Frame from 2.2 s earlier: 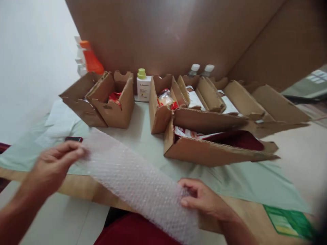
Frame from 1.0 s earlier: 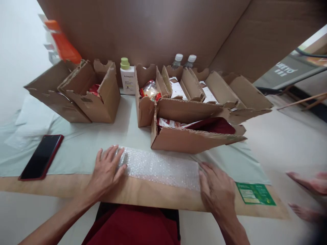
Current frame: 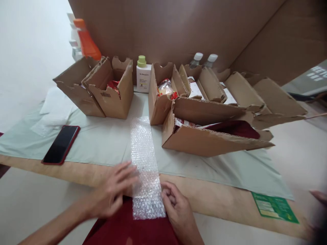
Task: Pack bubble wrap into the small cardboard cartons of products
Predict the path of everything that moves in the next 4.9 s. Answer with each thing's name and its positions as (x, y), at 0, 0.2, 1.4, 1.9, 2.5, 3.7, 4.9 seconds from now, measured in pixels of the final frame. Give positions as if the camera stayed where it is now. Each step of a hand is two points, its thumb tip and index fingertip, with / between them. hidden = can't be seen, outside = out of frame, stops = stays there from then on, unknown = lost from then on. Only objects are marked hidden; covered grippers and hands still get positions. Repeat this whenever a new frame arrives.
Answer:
long bubble wrap strip: (145, 165) (144, 165) (138, 151) (143, 154) (144, 150) (144, 144) (172, 182)
left hand: (120, 188)/(140, 177) (129, 206)/(142, 196) (132, 169)/(135, 161) (135, 169)/(137, 161) (134, 161)/(137, 153) (132, 149)/(132, 144) (157, 171)/(159, 155)
right hand: (162, 190)/(158, 185) (157, 184)/(158, 184) (147, 177)/(142, 172) (148, 178)/(143, 171) (152, 167)/(147, 161) (153, 153)/(149, 147) (183, 188)/(180, 183)

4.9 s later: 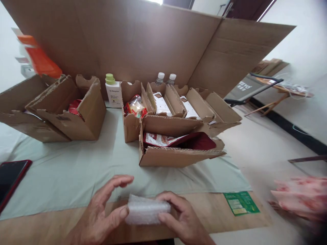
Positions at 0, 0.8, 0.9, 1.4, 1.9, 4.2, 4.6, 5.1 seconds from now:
long bubble wrap strip: (147, 210) (172, 154) (172, 154) (165, 154) (105, 107) stops
carton with maroon and white pouch: (178, 143) (180, 146) (180, 147) (179, 147) (180, 144) (110, 180) (106, 142) (104, 119)
left hand: (127, 203)/(130, 181) (146, 163)/(159, 163) (146, 164)/(160, 164) (148, 163)/(160, 166) (135, 159)/(128, 136) (81, 200)/(83, 171) (78, 176)/(89, 163) (98, 150)/(102, 154)
right hand: (159, 215)/(156, 208) (184, 146)/(177, 145) (184, 148)/(179, 148) (179, 151)/(178, 155) (244, 157)/(239, 153) unknown

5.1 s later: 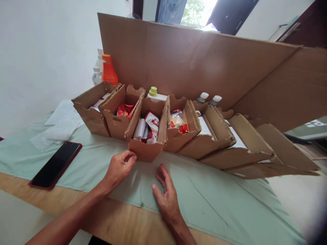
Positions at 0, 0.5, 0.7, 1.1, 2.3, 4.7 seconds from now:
carton with maroon and white pouch: (149, 129) (150, 120) stops
carton with red snack bags: (123, 113) (123, 113) (123, 113) (114, 124) (201, 166) (202, 166)
left hand: (135, 156)/(136, 159) (136, 161)/(139, 151) (116, 184)/(121, 176) (77, 180)/(84, 174) (142, 164)/(133, 144) (126, 213)/(135, 196)
right hand: (154, 183)/(158, 167) (152, 177)/(147, 169) (126, 134)/(128, 114) (115, 143)/(111, 146) (203, 194)/(204, 188) (195, 242)/(193, 224)

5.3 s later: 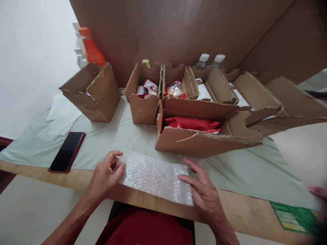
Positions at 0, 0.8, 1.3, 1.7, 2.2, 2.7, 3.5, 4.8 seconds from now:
short bubble wrap strip: (155, 178) (182, 180) (175, 179) (151, 192) (143, 167) (143, 159) (143, 160) (139, 183)
left hand: (124, 163)/(123, 155) (154, 174)/(159, 170) (148, 170)/(147, 171) (135, 151)/(137, 150) (137, 199)/(145, 184) (135, 172)/(138, 158) (136, 168)/(138, 160) (139, 180)/(140, 175)
right hand: (190, 179)/(176, 176) (217, 190)/(212, 181) (204, 173)/(202, 171) (180, 199)/(171, 184) (156, 187)/(150, 185) (158, 186)/(148, 179) (152, 175)/(146, 172) (151, 183)/(149, 183)

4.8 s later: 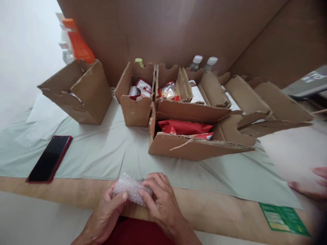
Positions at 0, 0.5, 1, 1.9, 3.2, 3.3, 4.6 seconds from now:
short bubble wrap strip: (132, 189) (153, 166) (185, 130) (95, 200) stops
carton with red snack bags: (194, 132) (194, 132) (199, 140) (195, 134) (145, 161) (130, 163) (83, 137)
left hand: (130, 189)/(132, 182) (152, 168)/(152, 140) (153, 153)/(171, 149) (156, 150)/(144, 128) (123, 187)/(115, 182) (114, 192)/(106, 183) (108, 183)/(82, 170)

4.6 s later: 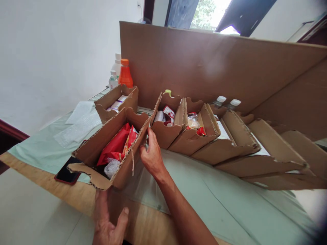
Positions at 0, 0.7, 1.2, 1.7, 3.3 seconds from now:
carton with red snack bags: (113, 150) (136, 122) (142, 114) stops
carton with white and purple packs: (117, 103) (117, 103) (117, 103) (109, 120) hidden
left hand: (124, 203)/(104, 182) (147, 160)/(135, 141) (117, 127)/(112, 109) (108, 133)/(112, 134) (146, 166)/(149, 155)
right hand: (141, 146)/(145, 125) (151, 167)/(154, 151) (153, 168)/(152, 155) (152, 167)/(149, 158) unknown

